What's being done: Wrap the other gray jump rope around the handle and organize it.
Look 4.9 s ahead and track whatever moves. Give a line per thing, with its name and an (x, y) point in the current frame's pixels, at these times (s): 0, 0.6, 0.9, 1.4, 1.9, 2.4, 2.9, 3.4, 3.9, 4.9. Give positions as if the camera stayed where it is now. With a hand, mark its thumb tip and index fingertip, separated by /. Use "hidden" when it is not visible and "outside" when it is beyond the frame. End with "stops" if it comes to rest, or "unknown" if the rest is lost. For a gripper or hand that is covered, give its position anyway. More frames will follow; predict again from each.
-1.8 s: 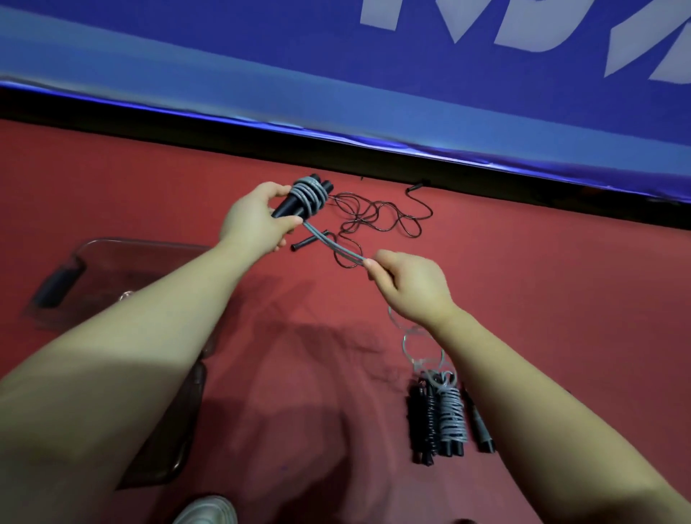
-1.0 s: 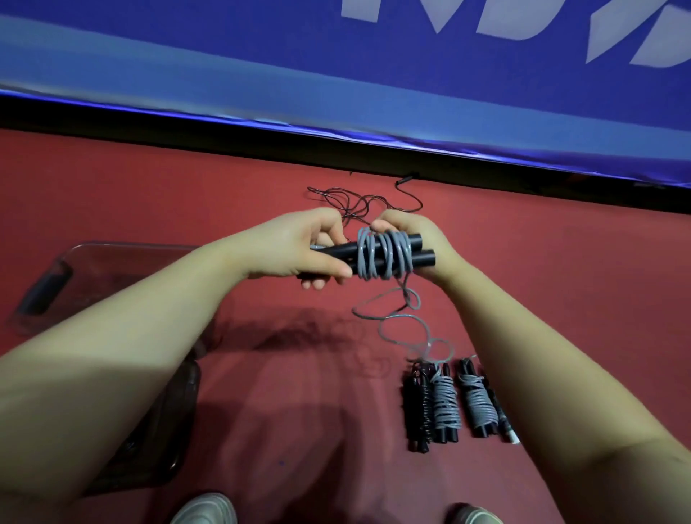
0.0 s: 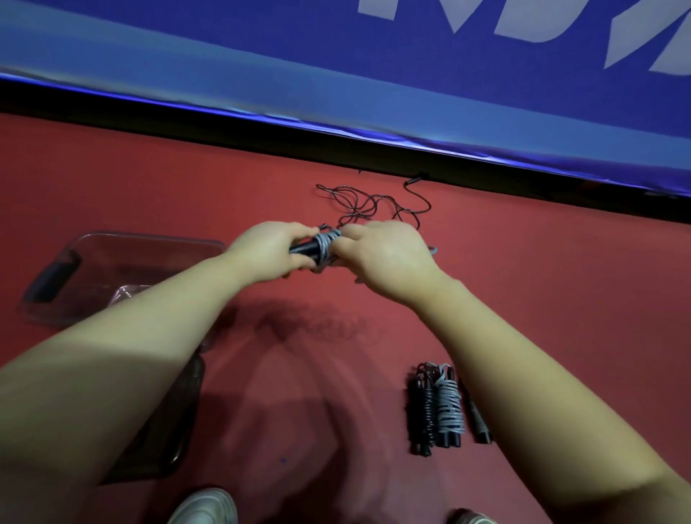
gray jump rope with black handles: (324, 247) (377, 254) (365, 218) (342, 264) (347, 258) (341, 261) (331, 227) (325, 201) (340, 213) (325, 231)
left hand: (313, 263)/(318, 231) (348, 268)/(351, 233) (353, 241)/(330, 215) unknown
right hand: (346, 262)/(347, 257) (355, 277)/(356, 279) (362, 215)/(361, 237) (330, 276)/(349, 284) (350, 287)/(362, 252) (357, 266)/(363, 245) (380, 220)/(384, 207) (357, 221)/(344, 235) (370, 249)/(381, 265) (374, 235)/(363, 240)

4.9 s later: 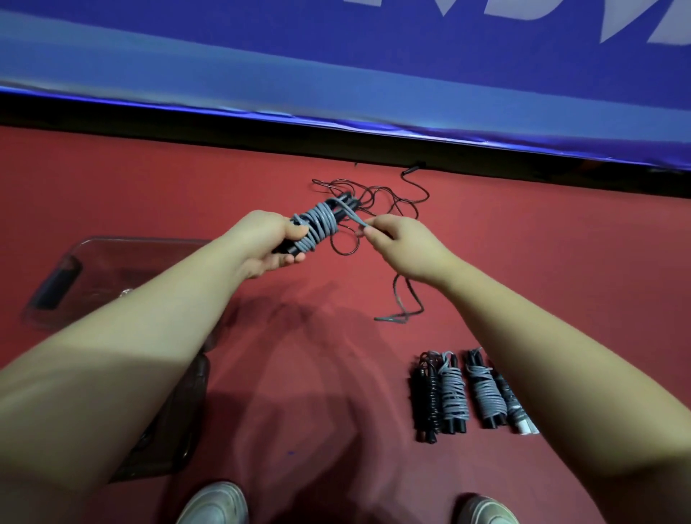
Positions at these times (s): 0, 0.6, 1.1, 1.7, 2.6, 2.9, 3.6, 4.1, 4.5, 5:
gray jump rope with black handles: (317, 224) (353, 307) (338, 251) (350, 226) (335, 239) (351, 209) (348, 231) (339, 247) (328, 224) (338, 228)
left hand: (305, 232)/(309, 233) (336, 305)/(352, 299) (325, 259)/(330, 258) (330, 240)/(352, 240) (322, 253)/(332, 244) (339, 231)/(352, 221) (326, 248)/(345, 210) (338, 289)/(336, 240) (348, 235)/(335, 188) (346, 245)/(352, 184)
right hand: (366, 225)/(355, 232) (386, 282)/(390, 285) (374, 234)/(374, 235) (369, 249)/(362, 260) (377, 234)/(364, 229) (416, 172)/(410, 195) (396, 200)/(395, 203) (383, 205)/(388, 206) (343, 209)/(356, 233) (378, 200)/(388, 200)

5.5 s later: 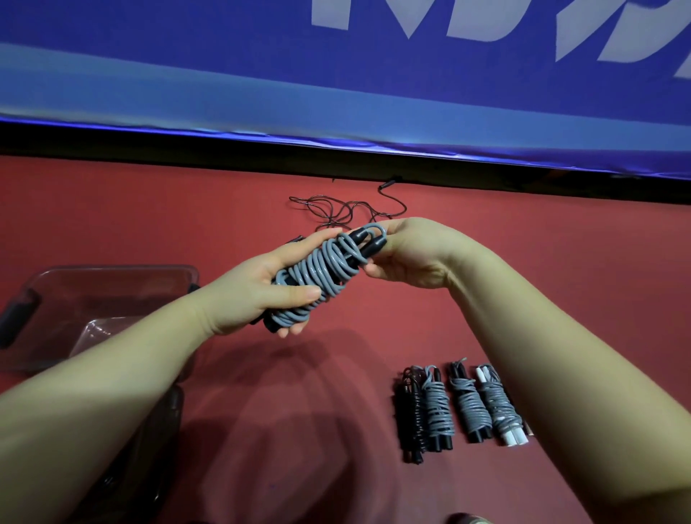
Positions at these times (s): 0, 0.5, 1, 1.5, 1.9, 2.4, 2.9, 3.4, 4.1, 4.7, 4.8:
gray jump rope with black handles: (323, 272) (315, 251) (311, 266) (307, 244) (288, 232) (298, 241) (299, 240) (303, 241) (311, 263) (293, 250) (294, 244)
left hand: (323, 297)/(345, 230) (320, 269)/(336, 207) (323, 284)/(335, 227) (310, 259)/(325, 198) (298, 244)/(286, 187) (294, 256)/(306, 200) (301, 252)/(304, 197) (311, 257)/(313, 204) (310, 270)/(324, 234) (308, 252)/(300, 204) (304, 244)/(302, 202)
right hand: (356, 256)/(345, 242) (350, 217)/(346, 221) (347, 226)/(350, 224) (361, 202)/(354, 202) (385, 200)/(390, 188) (340, 183)/(330, 207) (339, 199)/(322, 205) (338, 221)/(336, 219) (360, 209)/(347, 190) (320, 232)/(306, 212) (335, 215)/(331, 197)

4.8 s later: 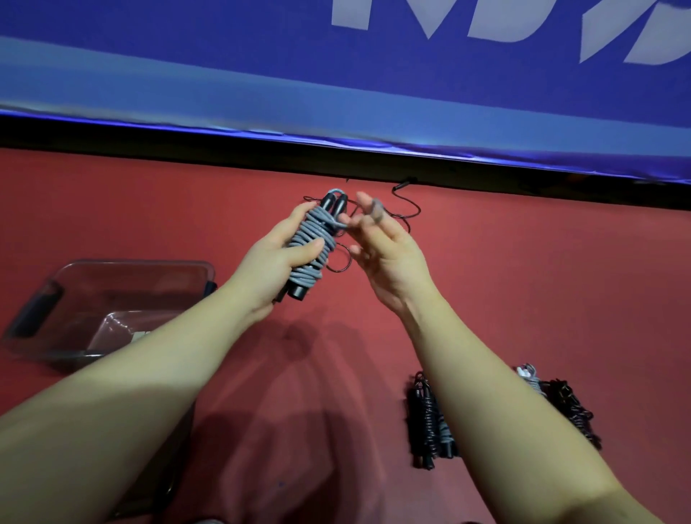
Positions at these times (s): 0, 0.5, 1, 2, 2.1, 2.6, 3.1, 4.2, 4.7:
gray jump rope with black handles: (313, 244) (324, 262) (312, 266) (314, 274) (315, 268) (319, 266) (314, 269) (337, 252) (345, 282)
left hand: (323, 244)/(321, 202) (334, 273)/(345, 222) (321, 278)/(336, 230) (318, 278)/(343, 239) (318, 274)/(343, 233) (316, 271)/(348, 236) (320, 270)/(339, 235) (347, 267)/(357, 222) (356, 289)/(366, 247)
right hand: (355, 216)/(352, 198) (354, 249)/(349, 239) (351, 231)/(337, 222) (369, 238)/(352, 216) (369, 242)/(355, 218) (358, 235)/(356, 218) (371, 228)/(352, 184) (373, 222)/(373, 228) (387, 245)/(381, 238)

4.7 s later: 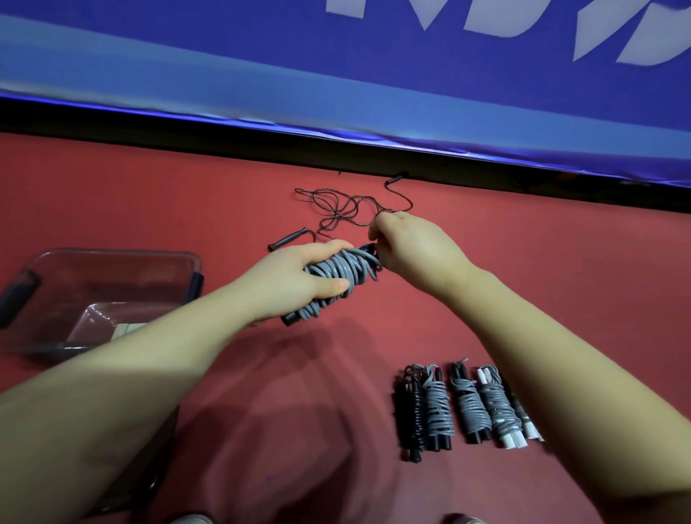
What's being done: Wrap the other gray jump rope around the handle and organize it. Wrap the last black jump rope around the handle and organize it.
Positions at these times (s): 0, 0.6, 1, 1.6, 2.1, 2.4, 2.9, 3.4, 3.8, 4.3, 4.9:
gray jump rope with black handles: (336, 276) (342, 255) (355, 261) (367, 352) (382, 406) (380, 420) (373, 408) stops
black jump rope: (343, 208) (343, 208) (343, 208) (343, 208) (343, 208) (343, 208) (343, 208) (337, 209) (336, 207) (347, 233) (347, 241)
left hand: (347, 283)/(357, 240) (356, 259)/(362, 220) (377, 268)/(353, 211) (375, 358)/(368, 355) (392, 408)/(388, 401) (394, 413)/(375, 408) (312, 278)/(298, 269) (284, 250)/(278, 243) (307, 243)/(304, 248) (312, 240)/(307, 250) (307, 250)/(314, 241)
right hand: (379, 238)/(373, 231) (401, 213)/(400, 214) (378, 226)/(378, 223) (363, 323)/(376, 310) (384, 362)/(397, 371) (395, 366)/(395, 358) (342, 282)/(344, 266) (323, 287)/(328, 256) (330, 275)/(337, 269) (329, 284)/(331, 297) (371, 259)/(366, 237)

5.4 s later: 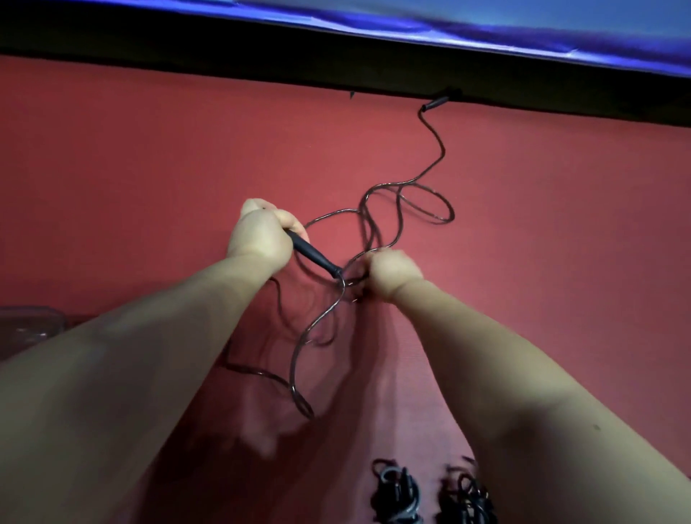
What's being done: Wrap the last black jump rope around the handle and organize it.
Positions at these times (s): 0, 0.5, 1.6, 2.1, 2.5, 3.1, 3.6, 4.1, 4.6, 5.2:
black jump rope: (351, 265) (291, 352) (267, 380) (260, 366) (320, 363) (358, 386) (379, 360) (357, 398) (470, 252) (452, 429)
left hand: (269, 242)/(303, 238) (271, 288)/(278, 262) (242, 260)/(241, 278) (258, 191)/(263, 192) outside (155, 368)/(171, 381) (389, 388)/(392, 332) (161, 233)/(139, 343) (203, 329)/(197, 424) outside
right hand: (361, 287)/(359, 270) (340, 268)/(345, 254) (286, 298)/(289, 296) (267, 298)/(270, 272) (350, 242)/(347, 265) unknown

